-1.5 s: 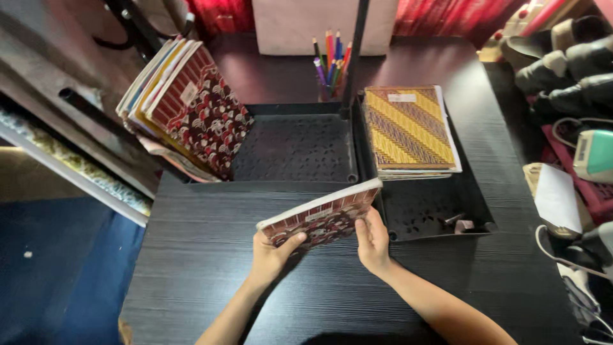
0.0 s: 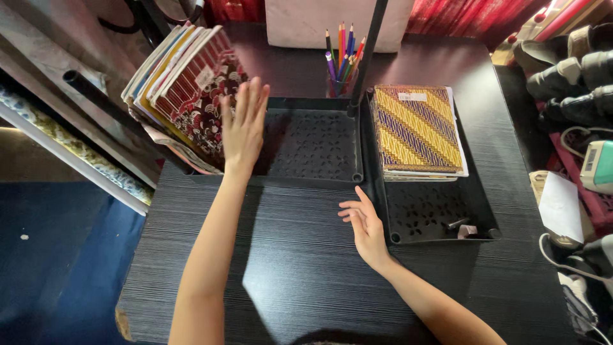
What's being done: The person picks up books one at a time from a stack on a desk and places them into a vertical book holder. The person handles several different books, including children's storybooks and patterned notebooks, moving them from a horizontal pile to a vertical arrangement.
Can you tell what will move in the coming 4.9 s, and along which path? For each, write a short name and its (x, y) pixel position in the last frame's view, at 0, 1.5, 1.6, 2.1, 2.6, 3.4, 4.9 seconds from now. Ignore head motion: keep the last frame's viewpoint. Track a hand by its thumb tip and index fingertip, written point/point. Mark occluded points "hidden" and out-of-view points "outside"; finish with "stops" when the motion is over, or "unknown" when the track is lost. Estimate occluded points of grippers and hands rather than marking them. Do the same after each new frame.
yellow and dark brown striped notebook: (418, 129) (419, 125) (426, 123) (416, 137) (328, 208) (227, 81) (206, 99)
left hand: (249, 118)/(265, 90) (403, 147)/(383, 119) (404, 145)/(387, 118) (384, 176)/(382, 150) (307, 231)/(309, 218) (237, 122)/(234, 117) (255, 130)/(257, 112)
right hand: (352, 213)/(356, 188) (433, 169)/(462, 149) (432, 169)/(466, 147) (448, 170)/(470, 144) (352, 231)/(374, 209) (345, 221)/(373, 188) (345, 220)/(365, 188)

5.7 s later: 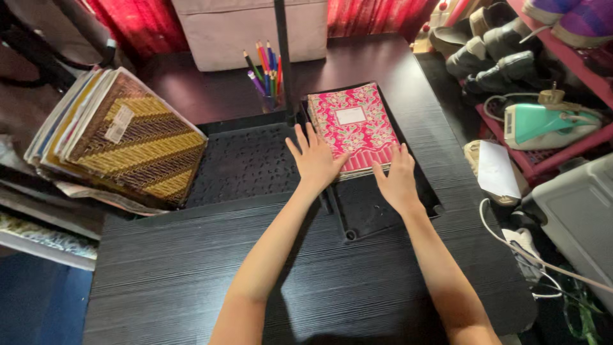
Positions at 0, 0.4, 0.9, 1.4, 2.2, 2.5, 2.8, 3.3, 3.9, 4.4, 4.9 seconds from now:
pink floral notebook: (354, 127) (365, 130) (300, 181) (276, 235) (162, 135) (171, 132) (133, 144) stops
left hand: (348, 155)/(319, 136) (337, 156)/(332, 130) (286, 205)/(275, 180) (259, 254)/(259, 248) (167, 160)/(153, 149) (173, 156)/(153, 146) (174, 161)/(170, 150) (200, 160)/(195, 138) (306, 148)/(300, 130) (335, 151)/(319, 131) (313, 166)/(294, 143)
right hand: (374, 164)/(396, 144) (370, 165)/(399, 143) (351, 187)/(354, 170) (310, 232)/(311, 218) (300, 229)/(297, 206) (300, 228)/(297, 206) (300, 230)/(297, 208) (300, 229)/(296, 207) (364, 166)/(370, 149) (362, 172)/(379, 150) (381, 162)/(404, 134)

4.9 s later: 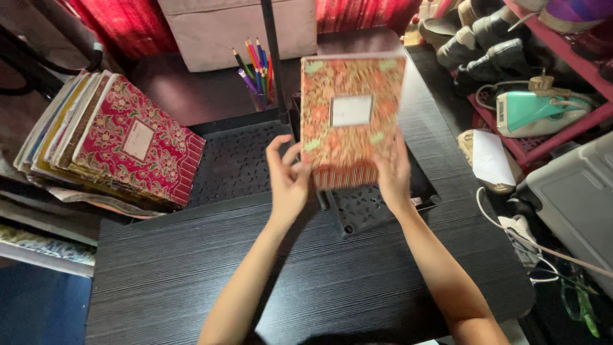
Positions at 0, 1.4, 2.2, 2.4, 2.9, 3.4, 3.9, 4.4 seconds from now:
orange floral notebook with large label: (351, 120) (235, 193) (167, 128) (161, 132) (138, 137) stops
left hand: (309, 158)/(289, 136) (206, 210)/(204, 199) (165, 167)/(142, 137) (158, 165)/(127, 130) (137, 129)/(97, 128) (205, 161)/(203, 142) (239, 152)/(237, 136) (335, 145)/(315, 142)
right hand: (376, 153)/(398, 124) (303, 221)/(313, 190) (302, 220)/(307, 191) (302, 219)/(306, 192) (302, 220)/(305, 192) (301, 220)/(304, 193) (317, 198)/(316, 197) (363, 162)/(382, 141)

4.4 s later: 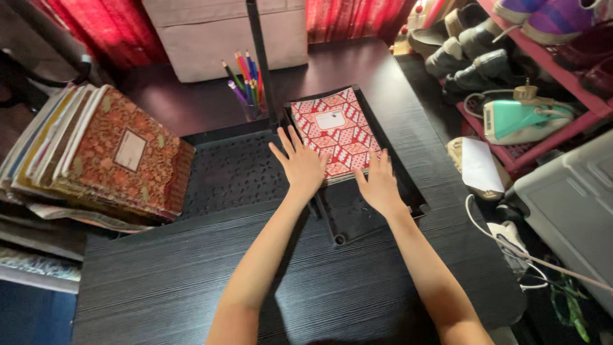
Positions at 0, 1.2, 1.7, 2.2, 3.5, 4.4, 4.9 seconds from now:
red and white geometric notebook: (335, 133) (266, 242) (166, 171) (169, 146) (126, 148) (119, 151) (119, 151)
orange floral notebook with small sticker: hidden (335, 139) (335, 139) (335, 139) (335, 139) (335, 139) (357, 131)
left hand: (327, 156)/(307, 153) (250, 257)/(249, 239) (173, 208)/(149, 200) (167, 180)/(154, 156) (190, 172)/(190, 149) (333, 162)/(311, 160) (335, 156)/(324, 135)
right hand: (355, 172)/(373, 150) (307, 238)/(307, 219) (299, 237)/(299, 207) (298, 236)/(298, 207) (296, 237)/(296, 207) (357, 176)/(375, 155) (364, 166)/(384, 147)

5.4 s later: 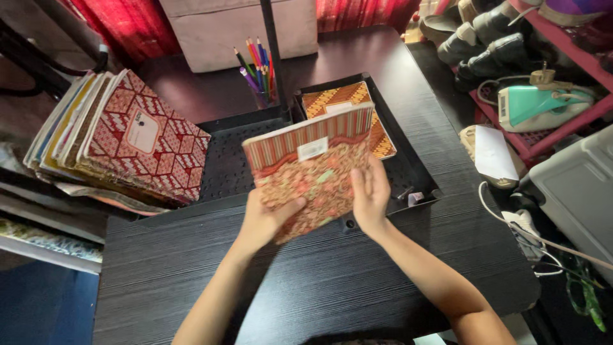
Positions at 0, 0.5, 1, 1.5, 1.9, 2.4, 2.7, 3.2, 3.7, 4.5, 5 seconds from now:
orange floral notebook with small sticker: (313, 172) (281, 222) (194, 162) (190, 127) (170, 128) (159, 135) (152, 138) stops
brown and gold diagonal striped notebook: (340, 100) (340, 100) (340, 100) (340, 100) (340, 100) (340, 100) (340, 100) (340, 100) (344, 120) (294, 143) (252, 210)
left hand: (301, 202)/(301, 182) (266, 241)/(263, 230) (204, 200)/(185, 189) (191, 157)/(189, 152) (180, 161)/(125, 171) (209, 160)/(206, 135) (208, 156)/(204, 135) (267, 150)/(265, 131) (336, 142)/(313, 134) (282, 183)/(277, 167) (244, 237)/(245, 227)
right hand: (354, 172)/(363, 151) (314, 222)/(316, 205) (306, 212)/(309, 187) (307, 212)/(310, 186) (307, 212)/(309, 186) (306, 212)/(308, 187) (307, 211)/(308, 186) (337, 173)/(344, 147) (373, 155)/(387, 135) (348, 176)/(350, 156) (306, 222)/(303, 215)

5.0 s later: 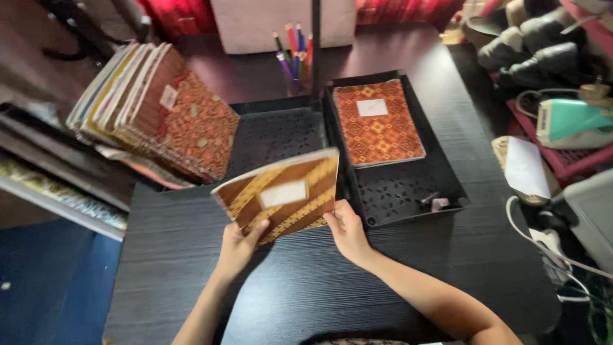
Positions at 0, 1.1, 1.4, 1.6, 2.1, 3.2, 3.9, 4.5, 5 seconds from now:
brown and gold diagonal striped notebook: (283, 196) (180, 111) (182, 111) (183, 109) (177, 105) stops
rust diamond-patterned notebook: (377, 122) (377, 122) (377, 122) (377, 122) (377, 122) (385, 115) (299, 200) (218, 128) (207, 94)
left hand: (266, 222)/(267, 213) (237, 142)/(240, 115) (233, 141)/(231, 120) (233, 140)/(230, 120) (335, 135)/(332, 119) (353, 164)/(342, 143) (287, 217)/(282, 203) (223, 166)/(214, 159) (212, 124)/(213, 125)
right hand: (326, 215)/(324, 208) (323, 214)/(320, 199) (323, 213)/(320, 198) (323, 213)/(320, 198) (391, 149)/(397, 132) (413, 141)/(433, 121) (336, 210)/(339, 191) (331, 205)/(330, 185) (332, 205)/(330, 185)

